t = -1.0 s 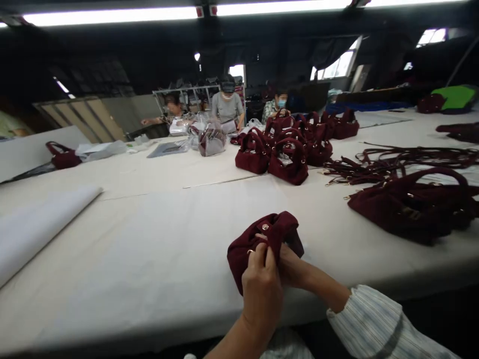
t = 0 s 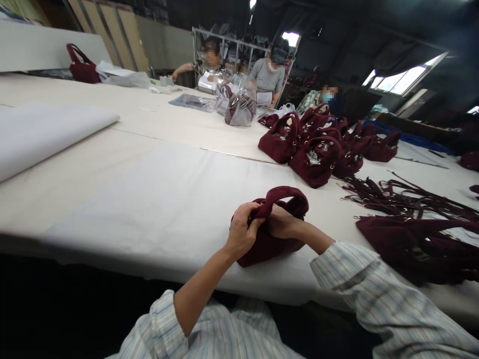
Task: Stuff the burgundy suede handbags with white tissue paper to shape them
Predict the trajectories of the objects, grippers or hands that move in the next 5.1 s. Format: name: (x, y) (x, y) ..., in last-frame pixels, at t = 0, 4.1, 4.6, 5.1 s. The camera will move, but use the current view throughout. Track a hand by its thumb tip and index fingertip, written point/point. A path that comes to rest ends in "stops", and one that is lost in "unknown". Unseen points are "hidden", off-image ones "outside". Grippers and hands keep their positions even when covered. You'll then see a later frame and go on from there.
burgundy suede handbag: (271, 229) (345, 186) stops
burgundy suede handbag: (410, 249) (416, 238) (421, 239) (291, 232)
right hand: (266, 225)/(255, 224) (417, 232)/(416, 225) (422, 239)/(424, 238) (284, 264)/(277, 256)

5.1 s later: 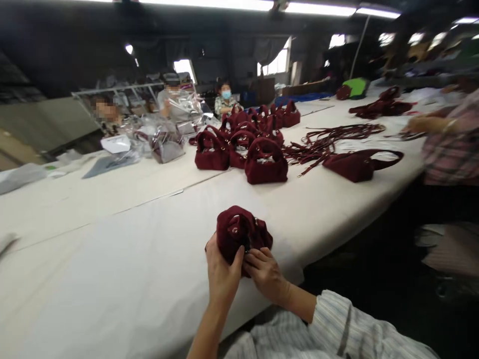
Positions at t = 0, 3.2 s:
burgundy suede handbag: (243, 233) (254, 168)
left hand: (239, 248)/(221, 231) (173, 282)/(175, 276)
right hand: (248, 266)/(242, 263) (243, 245)/(251, 255)

